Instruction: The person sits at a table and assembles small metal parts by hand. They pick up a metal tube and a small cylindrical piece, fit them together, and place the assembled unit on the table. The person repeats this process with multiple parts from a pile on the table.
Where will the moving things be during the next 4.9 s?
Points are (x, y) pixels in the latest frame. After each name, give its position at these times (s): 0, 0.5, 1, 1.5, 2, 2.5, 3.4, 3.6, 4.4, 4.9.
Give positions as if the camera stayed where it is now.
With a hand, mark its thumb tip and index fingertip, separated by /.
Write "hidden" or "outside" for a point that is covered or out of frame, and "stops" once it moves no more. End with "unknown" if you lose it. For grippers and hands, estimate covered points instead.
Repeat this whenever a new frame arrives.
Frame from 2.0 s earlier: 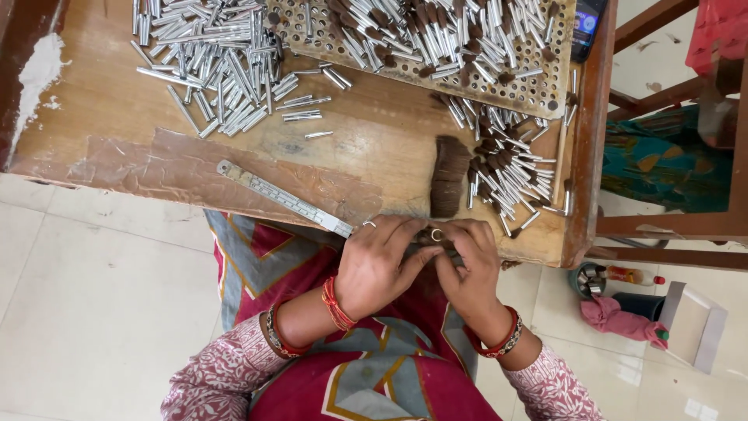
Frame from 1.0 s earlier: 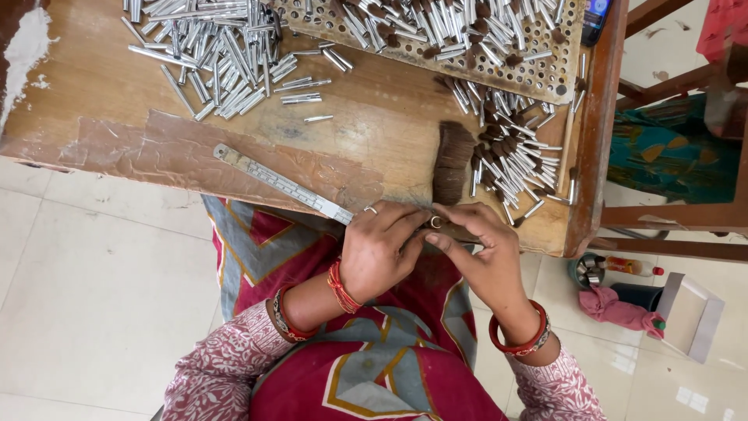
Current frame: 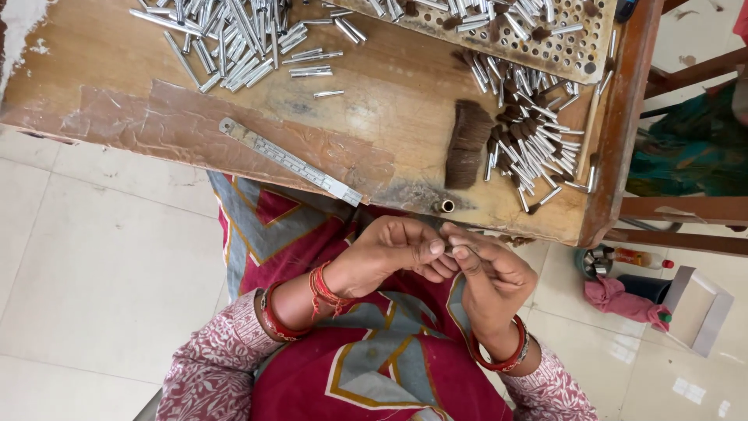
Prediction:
silver metal tube: (328, 94) (328, 94) (328, 94) (328, 94) (363, 114) (444, 249) (432, 239) (436, 241) stops
tuft of brown bristles: (449, 248) (445, 249) (441, 265) (429, 256) (447, 248) (456, 256) (441, 247) (444, 248) (453, 253) (452, 248)
left hand: (434, 245)/(449, 253) (424, 247)/(429, 250) (426, 262)/(425, 265) (411, 238)/(412, 233) (351, 124)/(356, 102) (431, 237)/(433, 233) (420, 232)/(418, 228) (423, 233)/(423, 228) (425, 244)/(427, 236) (421, 239)/(422, 230)
right hand: (459, 250)/(459, 240) (467, 254)/(465, 245) (435, 273)/(437, 244) (441, 261)/(439, 247) (458, 252)/(457, 239) (466, 259)/(468, 251) (446, 253)/(448, 233) (448, 253)/(449, 229) (454, 262)/(458, 240) (439, 271)/(463, 238)

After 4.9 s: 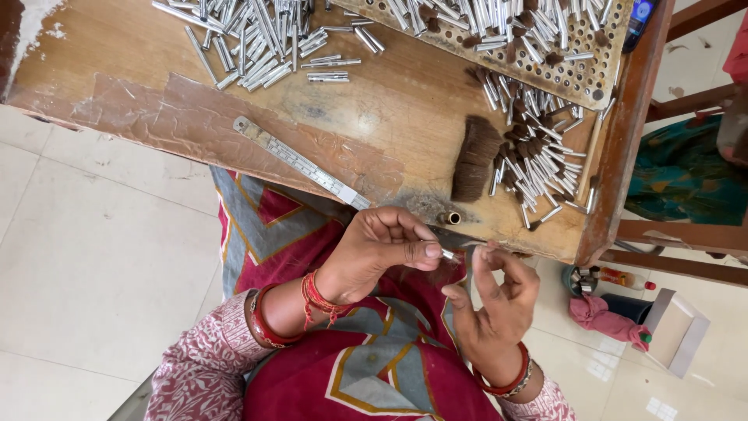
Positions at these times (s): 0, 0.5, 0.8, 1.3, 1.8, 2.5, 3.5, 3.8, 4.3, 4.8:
silver metal tube: (445, 253) (442, 253) (442, 245) (418, 205) (425, 200) (439, 224) (451, 241) (448, 248) (451, 249) (447, 243)
tuft of brown bristles: (458, 260) hidden hidden hidden hidden hidden hidden hidden hidden (457, 235)
thin wooden stick: (590, 154) (590, 154) (590, 154) (602, 127) (508, 229) (460, 251) (592, 136) stops
left hand: (427, 249)/(428, 240) (425, 250)/(426, 243) (428, 249)/(433, 234) (408, 206)/(415, 188) (414, 199)/(417, 193) (428, 220)/(426, 210) (443, 255)/(445, 242) (440, 260)/(437, 251) (442, 263)/(445, 251) (426, 280)/(435, 271)
right hand: (443, 282)/(470, 250) (440, 275)/(463, 245) (458, 260)/(469, 244) (596, 150)/(620, 136) (518, 252)/(524, 229) (464, 270)/(462, 244) (455, 251)/(458, 234) (453, 252)/(455, 244) (460, 251)/(461, 243) (446, 255)/(446, 251)

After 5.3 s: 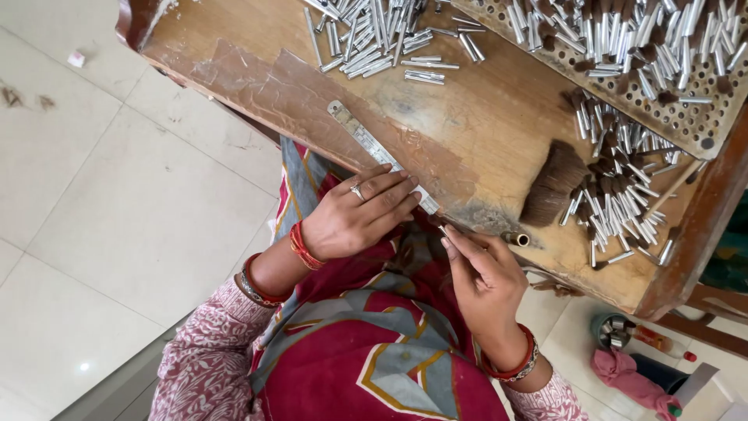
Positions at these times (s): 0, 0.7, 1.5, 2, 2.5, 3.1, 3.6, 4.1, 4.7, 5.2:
silver metal tube: (444, 232) (440, 218) (476, 250) (519, 261) hidden hidden hidden hidden hidden hidden
tuft of brown bristles: (436, 221) (431, 210) (484, 244) hidden hidden hidden hidden hidden hidden hidden
tuft of brown bristles: hidden hidden hidden hidden hidden hidden (544, 236) (544, 236) (528, 239) (507, 254)
left hand: (405, 218)/(417, 196) (400, 213)/(419, 190) (470, 261)/(472, 250) (514, 272)/(515, 254) (536, 205)/(565, 176) (542, 223)/(608, 156) (532, 220)/(586, 159) (531, 225)/(588, 160) (551, 204)/(592, 138) (497, 256)/(498, 238)
right hand: (448, 244)/(452, 226) (446, 236)/(446, 218) (495, 257)/(498, 241) (531, 259)/(533, 258) (565, 266)/(554, 237) (546, 257)/(548, 237) (542, 251)/(543, 238) (544, 249)/(543, 236) (532, 253)/(537, 240) (521, 264)/(528, 253)

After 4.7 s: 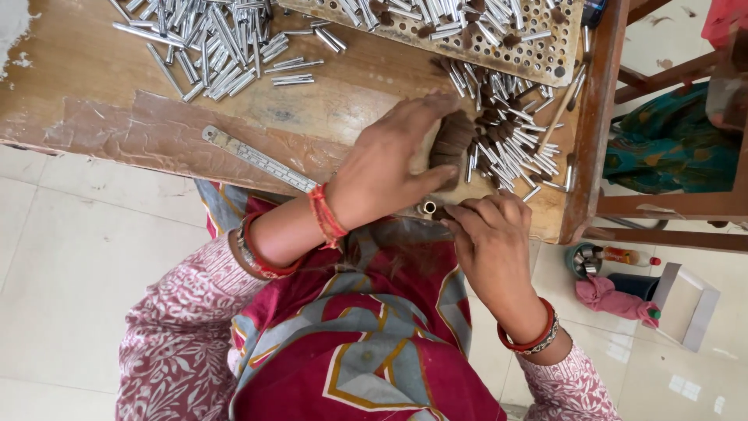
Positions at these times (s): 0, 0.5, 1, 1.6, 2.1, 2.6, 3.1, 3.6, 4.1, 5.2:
small brass cylindrical cup: (429, 207) (429, 207) (429, 207) (429, 207) (429, 207) (429, 207) (429, 207) (429, 207) (426, 215) (433, 235)
tuft of brown bristles: (442, 212) (425, 232) (440, 213) (446, 213) (444, 219) (439, 223) (429, 245) (433, 253) (444, 222) (436, 230)
left hand: (442, 174)/(452, 102) (408, 240)/(405, 222) (430, 186)/(432, 149) (445, 194)/(487, 136) (445, 193)/(482, 139) (423, 185)/(426, 141) (420, 251)/(420, 244) (428, 259)/(428, 264) (421, 231)/(420, 208) (423, 244)/(428, 200)
right hand: (449, 223)/(450, 210) (442, 237)/(442, 225) (447, 228)/(445, 207) (455, 233)/(447, 213) (456, 232)/(447, 218) (449, 236)/(442, 218) (440, 257)/(439, 246) (433, 268)/(437, 248) (454, 231)/(457, 222) (434, 253)/(440, 221)

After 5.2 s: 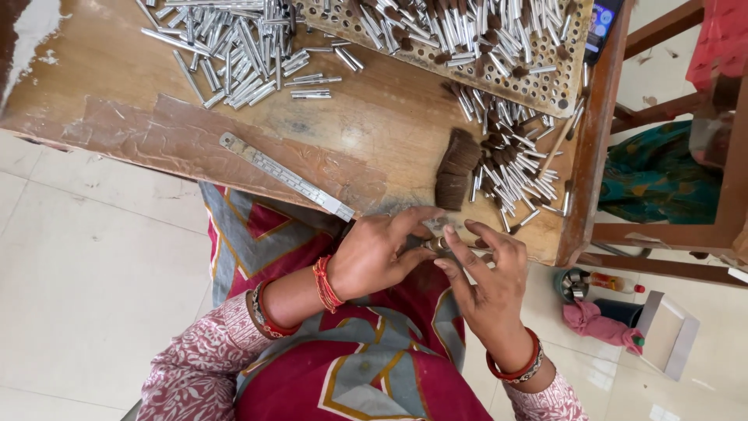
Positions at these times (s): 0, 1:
small brass cylindrical cup: (441, 243) (456, 229)
left hand: (430, 251)/(438, 208) (334, 119)/(350, 90)
right hand: (439, 261)/(447, 230) (455, 238)/(458, 222)

